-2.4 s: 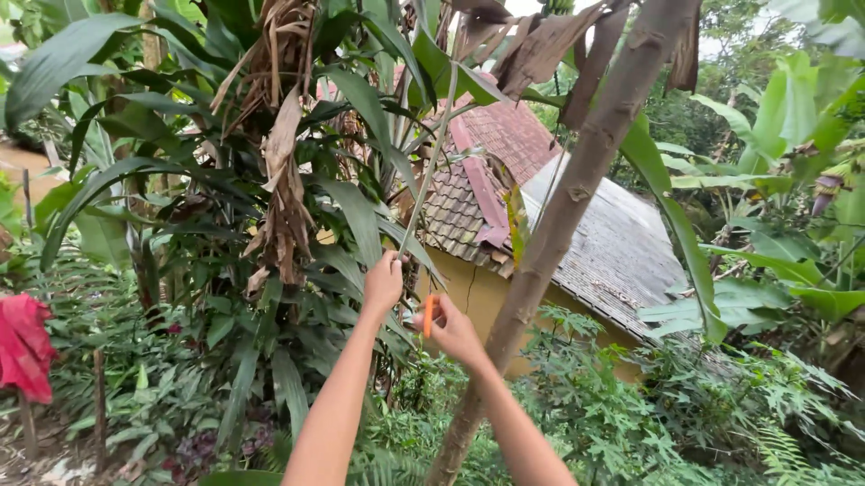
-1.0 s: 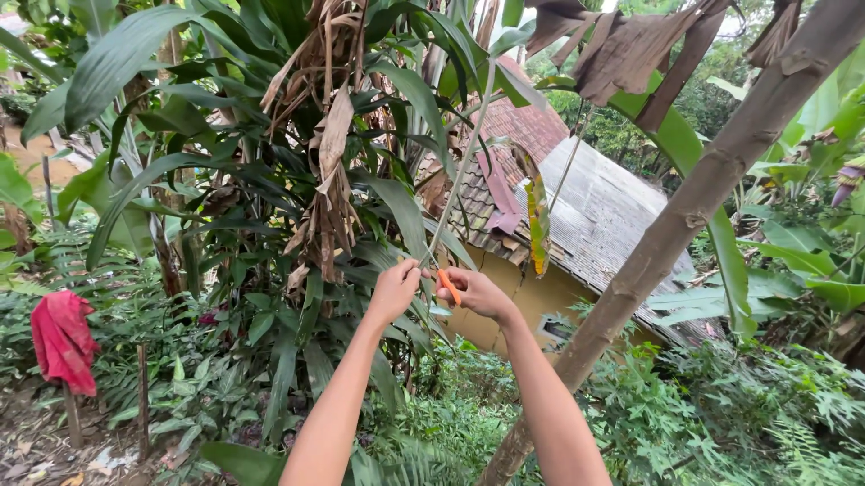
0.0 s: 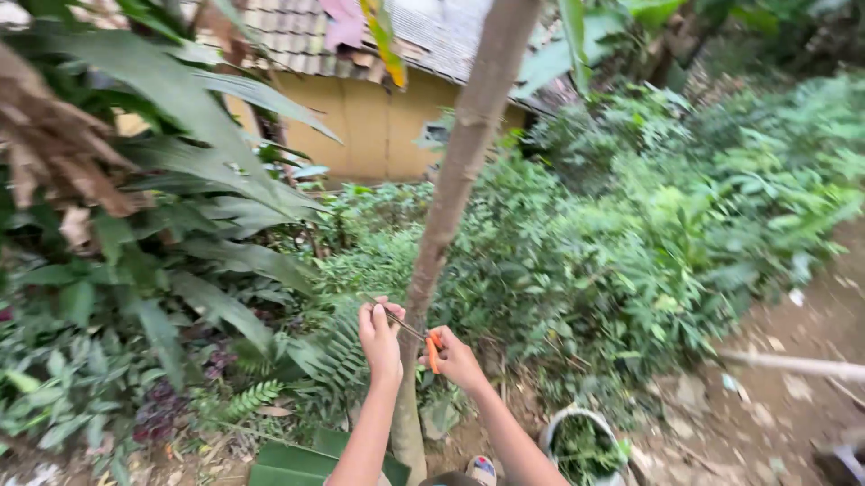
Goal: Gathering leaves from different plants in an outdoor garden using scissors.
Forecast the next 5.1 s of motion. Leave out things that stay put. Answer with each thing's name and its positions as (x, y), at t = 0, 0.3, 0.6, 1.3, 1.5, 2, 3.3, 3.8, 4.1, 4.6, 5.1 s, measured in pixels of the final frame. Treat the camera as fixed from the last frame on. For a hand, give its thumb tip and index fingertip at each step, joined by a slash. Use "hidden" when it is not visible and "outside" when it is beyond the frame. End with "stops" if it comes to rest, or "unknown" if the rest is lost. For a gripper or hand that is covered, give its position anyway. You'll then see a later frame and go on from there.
orange-handled scissors: (432, 351) (518, 362) (611, 382) (658, 447) (657, 444) (634, 474) outside outside outside outside (649, 460)
white bucket of leaves: (584, 448) (584, 448) (584, 448) (584, 448) (584, 448) (584, 448) (584, 448) (584, 448) (579, 452) (590, 443) (603, 422)
banana leaf tip with stalk: (403, 324) (469, 352) (565, 371) (611, 418) (621, 409) (593, 385) (603, 476) (626, 450) (620, 458) (628, 430) (630, 386)
left hand: (377, 307)/(383, 299) (438, 337)/(451, 338) (513, 381)/(525, 385) (600, 415)/(596, 424) (604, 415)/(605, 424) (603, 437)/(601, 424) (564, 461)/(570, 458) (585, 430)/(594, 423) (575, 443)/(585, 411) (575, 429)/(574, 393) (584, 412)/(565, 371)
right hand: (419, 358)/(427, 338) (496, 368)/(512, 357) (585, 381)/(604, 372) (636, 433)/(651, 434) (640, 433)/(653, 434) (624, 458)/(635, 468) (582, 480)/(602, 480) outside outside (608, 480)/outside (638, 450)/(650, 450)

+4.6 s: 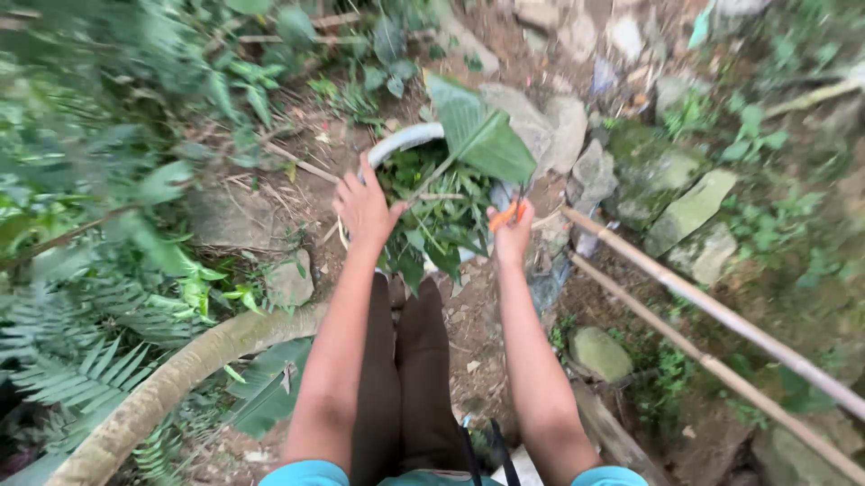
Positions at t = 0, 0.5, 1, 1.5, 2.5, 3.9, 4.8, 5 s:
orange-handled scissors: (508, 213) (521, 248) (399, 290) outside outside outside outside outside
white bucket of leaves: (435, 203) (411, 293) (314, 389) outside outside outside outside outside
banana leaf tip with stalk: (473, 135) (397, 196) (221, 341) outside outside outside outside outside
left hand: (403, 205)/(357, 153) (367, 317)/(268, 286) (286, 426)/(188, 451) outside outside outside outside outside
right hand: (489, 208)/(517, 194) (495, 256)/(516, 215) (377, 310)/(373, 261) outside outside outside outside outside

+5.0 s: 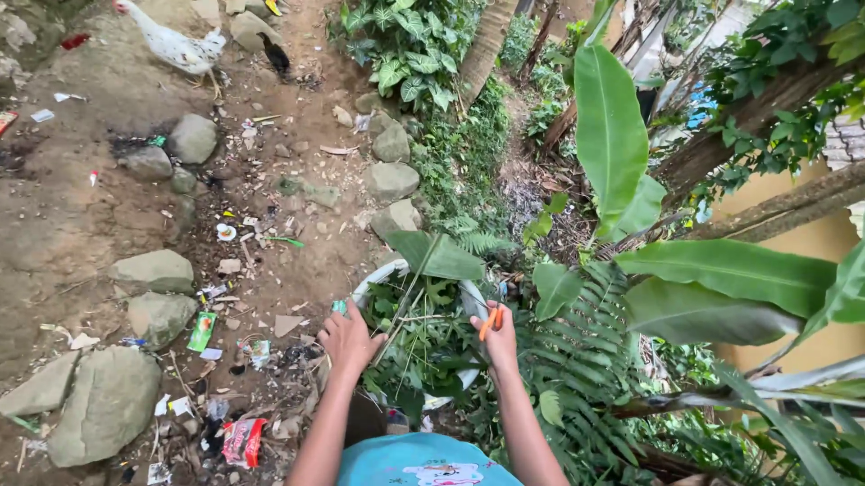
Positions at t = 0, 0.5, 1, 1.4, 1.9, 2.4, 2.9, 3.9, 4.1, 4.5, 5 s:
orange-handled scissors: (489, 319) (490, 294) (399, 202) (337, 133) (310, 73) (303, 3) outside outside outside outside (289, 10)
white bucket of leaves: (419, 333) (423, 300) (337, 215) (272, 136) (252, 89) (249, 14) outside outside outside outside outside
banana leaf tip with stalk: (432, 257) (440, 227) (342, 145) (274, 65) (240, 20) outside outside outside outside outside outside
left hand: (386, 337)/(344, 299) (388, 304)/(353, 264) (310, 224)/(275, 195) (243, 146)/(207, 117) (226, 100)/(190, 83) (227, 22)/(195, 10) outside outside outside outside outside
right hand: (472, 317)/(488, 302) (474, 290)/(492, 278) (383, 202)/(399, 192) (320, 132)/(338, 124) (292, 71)/(307, 66) (290, 1)/outside outside outside outside outside (294, 5)/(300, 18)

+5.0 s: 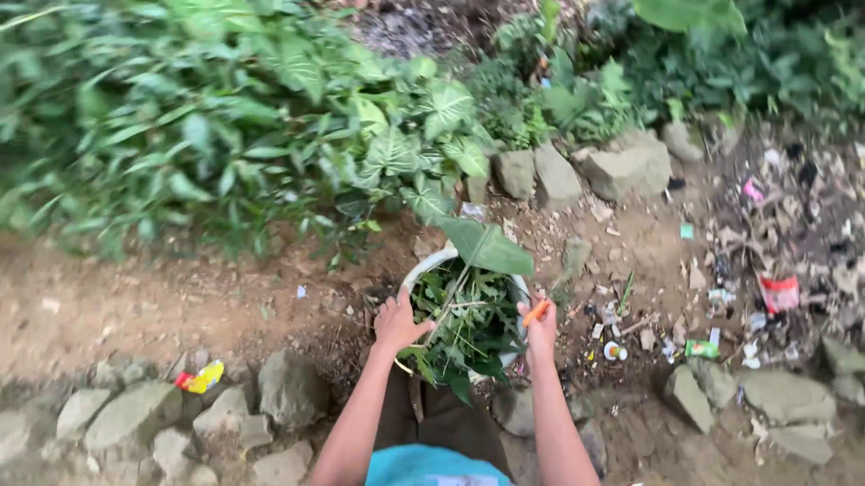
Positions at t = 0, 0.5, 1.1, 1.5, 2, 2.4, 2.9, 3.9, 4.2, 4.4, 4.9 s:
orange-handled scissors: (535, 312) (536, 317) (534, 271) (527, 259) (475, 272) (469, 238) (391, 213) (376, 207) (340, 193) (311, 199) (283, 204)
white bucket of leaves: (462, 317) (488, 293) (497, 239) (513, 246) stops
banana leaf tip with stalk: (482, 247) (510, 257) (524, 219) (539, 216) stops
left hand: (432, 326)/(402, 286) (462, 302)/(446, 273) (475, 249)/(464, 227) (473, 237)/(465, 215) (462, 268)/(442, 247) (418, 238)/(399, 230) (320, 208)/(309, 203) (304, 168)/(313, 175) (286, 184)/(290, 188) (265, 196)/(268, 202) (241, 207)/(236, 210)
right hand: (521, 306)/(538, 293) (527, 308)/(540, 306) (526, 264)/(539, 263) (516, 251)/(530, 252) (467, 264)/(467, 266) (454, 246)/(457, 234) (376, 221)/(376, 211) (359, 208)/(364, 203) (325, 203)/(331, 195) (298, 216)/(312, 209) (261, 213)/(285, 216)

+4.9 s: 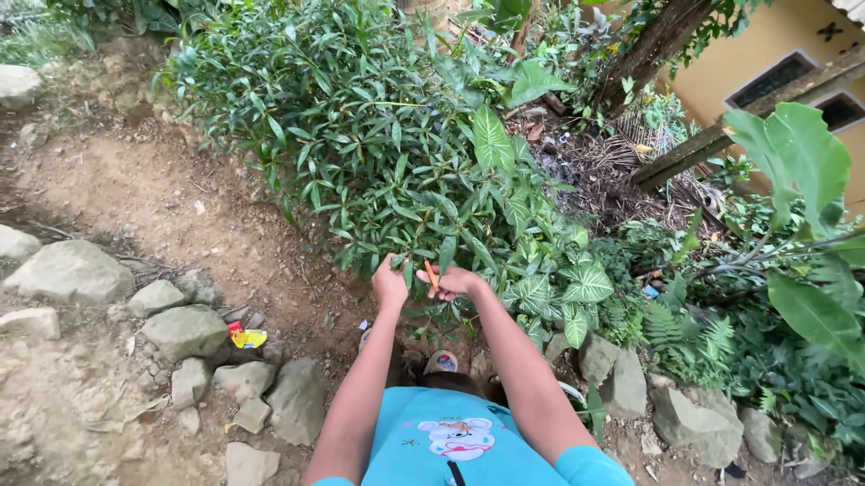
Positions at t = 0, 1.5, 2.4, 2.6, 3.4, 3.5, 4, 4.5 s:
orange-handled scissors: (431, 275) (440, 286) (423, 257) (427, 266) (402, 283) (398, 283) (392, 284) (376, 278)
bunch of narrow shrub leaves: (400, 262) (407, 232) (390, 226) (358, 219) (349, 247) (348, 243) (324, 249) (347, 250)
left hand: (406, 259)/(400, 258) (415, 235)/(412, 227) (402, 226)/(393, 225) (376, 217)/(372, 220) (367, 234)/(374, 248) (370, 231)/(375, 245) (344, 250)/(344, 252) (364, 249)/(362, 258)
right hand: (416, 273)/(422, 281) (425, 289)/(429, 289) (422, 265)/(431, 259) (413, 272)/(437, 264) (385, 291)/(409, 280) (382, 293)/(405, 279) (373, 294)/(394, 287) (372, 283)/(383, 269)

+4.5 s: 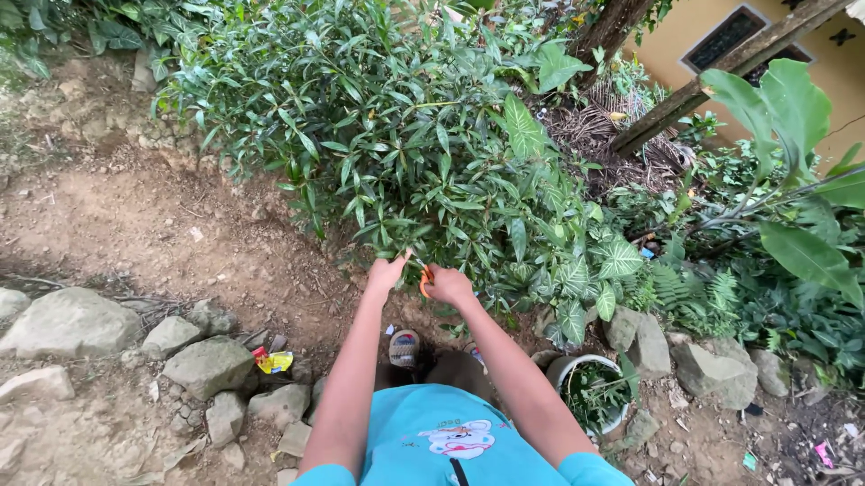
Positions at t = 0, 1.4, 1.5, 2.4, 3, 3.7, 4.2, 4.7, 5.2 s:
orange-handled scissors: (424, 279) (424, 272) (420, 271) (441, 298) (495, 295) (480, 269) (497, 285) (492, 303) (495, 297)
bunch of narrow shrub leaves: (388, 255) (375, 255) (375, 256) (376, 265) (441, 275) (440, 274) (428, 293) (446, 285) (433, 289)
left hand: (407, 252)/(403, 261) (392, 257)/(386, 252) (390, 258)/(383, 252) (398, 269)/(392, 273) (458, 274)/(447, 276) (459, 272)/(450, 267) (446, 290)/(433, 283) (463, 278)/(456, 282) (452, 284)/(436, 279)
right hand: (423, 285)/(429, 269) (411, 269)/(412, 283) (407, 268)/(409, 281) (427, 304)/(432, 306) (481, 296)/(482, 300) (467, 268)/(468, 273) (486, 289)/(485, 293) (479, 306)/(487, 311) (483, 300)/(484, 303)

